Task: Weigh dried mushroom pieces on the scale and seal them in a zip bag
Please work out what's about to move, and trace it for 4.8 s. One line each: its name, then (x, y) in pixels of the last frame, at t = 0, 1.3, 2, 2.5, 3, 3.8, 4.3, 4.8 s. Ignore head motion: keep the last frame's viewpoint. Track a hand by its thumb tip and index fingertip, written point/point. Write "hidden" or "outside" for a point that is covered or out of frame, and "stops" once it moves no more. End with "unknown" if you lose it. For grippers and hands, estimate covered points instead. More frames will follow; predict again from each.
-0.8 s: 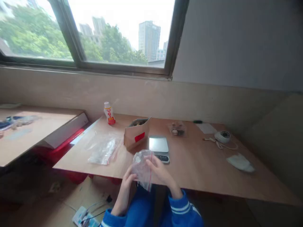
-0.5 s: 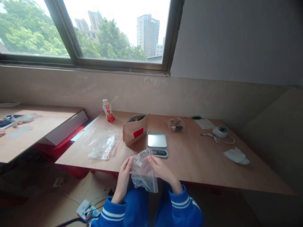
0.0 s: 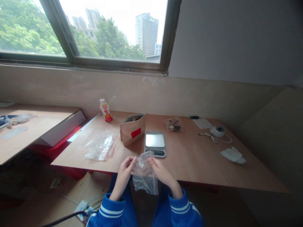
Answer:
clear zip bag with red seal: (144, 173) (100, 145) stops
clear zip bag with red seal: (174, 125) (174, 125) (173, 129) (156, 164) (151, 167) (138, 168) (149, 161) (147, 163)
handful of pale dried mushroom pieces: hidden hidden hidden (158, 168) (155, 163) (154, 163) (154, 163) (147, 165)
left hand: (138, 159)/(138, 163) (94, 146)/(85, 144) (122, 174)/(123, 173) (147, 167)/(149, 165) (146, 170)/(146, 172) (141, 166)/(141, 167) (140, 171)/(140, 179) (139, 165)/(145, 157)
right hand: (149, 158)/(143, 164) (171, 139)/(169, 139) (178, 132)/(177, 132) (164, 153)/(165, 153) (163, 151)/(163, 150) (141, 170)/(142, 170) (162, 152)/(163, 155) (157, 152)/(159, 153)

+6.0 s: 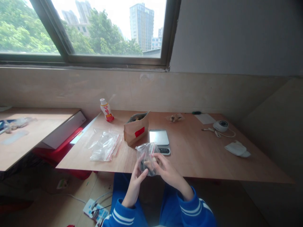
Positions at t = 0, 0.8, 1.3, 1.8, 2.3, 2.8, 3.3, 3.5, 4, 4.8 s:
clear zip bag with red seal: (148, 159) (142, 157) (135, 161) (140, 161) (140, 157) (139, 156) (137, 156) (133, 157) (132, 159) (141, 162)
handful of pale dried mushroom pieces: (151, 163) (165, 134) (141, 116) (137, 118) hidden hidden hidden hidden hidden hidden
handful of dark dried mushroom pieces: hidden (139, 164) (132, 168) (137, 169) (140, 165) (139, 159) (151, 127) (140, 112) (137, 118) hidden
left hand: (146, 169)/(143, 154) (140, 166)/(137, 154) (131, 170)/(129, 158) (136, 173)/(133, 157) (141, 170)/(136, 156) (139, 165)/(136, 155) (137, 164)/(133, 155) (133, 166)/(129, 156) (132, 167)/(129, 158) (141, 171)/(140, 165)
right hand: (153, 161)/(149, 157) (158, 135)/(161, 132) (140, 116)/(136, 114) (137, 113)/(135, 109) (146, 154)/(143, 155) (141, 165)/(139, 158) (151, 131)/(151, 127) (142, 116)/(141, 111) (142, 117)/(134, 115) (144, 148)/(141, 151)

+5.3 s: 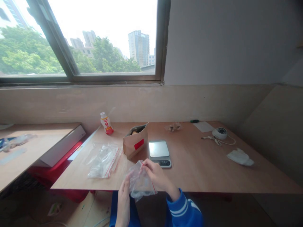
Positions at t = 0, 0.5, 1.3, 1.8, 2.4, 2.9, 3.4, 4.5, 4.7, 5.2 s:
clear zip bag with red seal: (141, 180) (150, 173) (105, 159) (105, 157) (105, 160) stops
brown paper pouch with red label: (136, 141) (136, 141) (136, 141) (136, 141) (136, 141) (136, 141) (136, 141) (136, 146) (138, 146) (141, 148)
left hand: (129, 177)/(134, 171) (140, 175)/(141, 170) (99, 163)/(96, 162) (102, 160)/(95, 158) (136, 171)/(140, 172) stops
right hand: (143, 165)/(142, 171) (156, 154)/(153, 157) (186, 161)/(185, 162) (189, 161)/(187, 162) (188, 161)/(186, 163) (188, 161)/(186, 163) (188, 161)/(186, 163) (138, 140)/(137, 136) (142, 143)/(142, 142) (150, 148)/(148, 151)

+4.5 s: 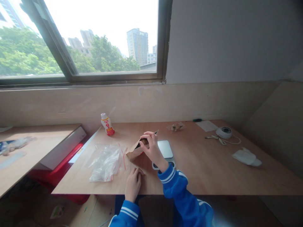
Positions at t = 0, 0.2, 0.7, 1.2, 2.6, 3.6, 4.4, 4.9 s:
brown paper pouch with red label: (139, 148) (140, 148) (144, 150) (144, 151) (144, 154) (144, 151) (143, 149) (140, 150)
left hand: (138, 173)/(142, 176) (139, 173)/(142, 175) (139, 174)/(142, 176) (139, 173)/(142, 176) (138, 173)/(142, 169) (138, 173)/(141, 175) (136, 160)/(139, 152) (133, 163)/(135, 156)
right hand: (141, 142)/(140, 138) (145, 145)/(145, 144) (153, 150)/(152, 153) (157, 156)/(153, 154) (154, 165)/(151, 167) (161, 161)/(157, 161) (173, 152)/(168, 151) (155, 155)/(147, 156)

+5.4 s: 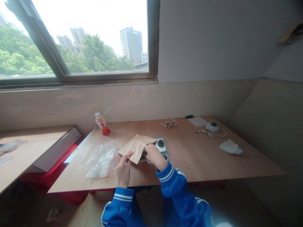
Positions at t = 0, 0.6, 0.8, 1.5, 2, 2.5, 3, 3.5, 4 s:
brown paper pouch with red label: (136, 148) (135, 142) (131, 139) (129, 139) stops
dark dried mushroom piece: (161, 144) (161, 144) (161, 144) (161, 144) (152, 145) (169, 145) (177, 149) stops
pale round dried mushroom piece: hidden (157, 137) (158, 140) (155, 137) (161, 140) (167, 143) (172, 146) stops
left hand: (131, 158)/(131, 153) (127, 150)/(125, 146) (124, 146)/(124, 144) (123, 154)/(120, 151) stops
right hand: (143, 152)/(140, 152) (155, 141)/(155, 135) (157, 143)/(158, 139) (152, 139)/(152, 136) (151, 147)/(149, 139) (167, 143)/(166, 140) (162, 155)/(161, 158) (164, 161)/(161, 156) (172, 150)/(170, 145)

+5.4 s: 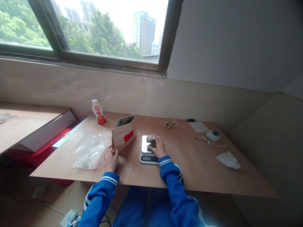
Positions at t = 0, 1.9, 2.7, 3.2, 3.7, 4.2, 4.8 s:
brown paper pouch with red label: (125, 133) (131, 138) (125, 132) stops

